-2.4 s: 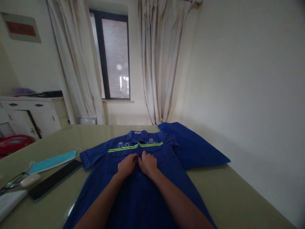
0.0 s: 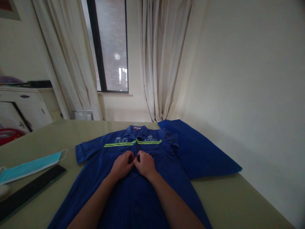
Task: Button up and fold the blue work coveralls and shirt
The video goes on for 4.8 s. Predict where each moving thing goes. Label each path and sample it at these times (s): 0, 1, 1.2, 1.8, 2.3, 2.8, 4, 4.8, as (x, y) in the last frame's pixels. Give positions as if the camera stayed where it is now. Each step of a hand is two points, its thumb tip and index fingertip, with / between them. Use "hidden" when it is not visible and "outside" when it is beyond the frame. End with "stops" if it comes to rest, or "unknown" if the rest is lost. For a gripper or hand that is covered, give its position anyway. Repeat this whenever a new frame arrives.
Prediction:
left hand: (132, 160)/(133, 160) (133, 158)/(134, 159) (133, 158)/(134, 159) (131, 159)/(133, 158) (133, 157)/(134, 156) (134, 157)/(136, 158) (136, 152)/(137, 151) (136, 151)/(138, 151)
right hand: (136, 158)/(137, 158) (136, 157)/(136, 159) (136, 156)/(135, 159) (136, 158)/(135, 157) (136, 157)/(136, 157) (138, 155)/(136, 157) (142, 150)/(142, 150) (140, 151)/(138, 151)

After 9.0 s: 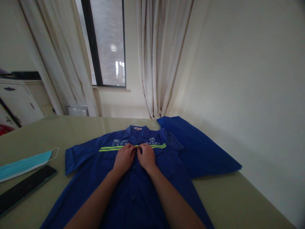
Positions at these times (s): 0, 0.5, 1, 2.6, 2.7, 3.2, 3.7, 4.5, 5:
left hand: (134, 150)/(137, 148) (137, 150)/(137, 145) (137, 150)/(137, 145) (95, 146)/(90, 142) (94, 146)/(92, 139) (99, 141)/(96, 139) (108, 138)/(108, 135) (116, 147)/(116, 142) (124, 148)/(119, 141)
right hand: (139, 149)/(137, 148) (172, 134)/(175, 133) (176, 136)/(177, 133) (144, 146)/(149, 139) (145, 146)/(149, 140) (145, 146)/(148, 140) (145, 146)/(148, 140) (145, 146)/(149, 139) (152, 143)/(158, 137)

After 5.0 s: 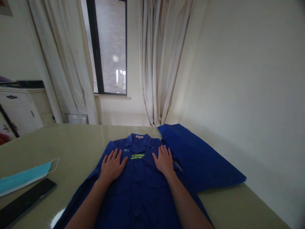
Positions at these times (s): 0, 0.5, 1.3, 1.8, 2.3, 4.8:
blue work shirt with reflective stripes: (137, 186) (137, 193) (134, 228) (135, 210) (136, 198) (206, 157)
left hand: (125, 158)/(120, 150) (121, 163)/(120, 161) unknown
right hand: (154, 153)/(159, 146) (158, 150)/(158, 147) outside unknown

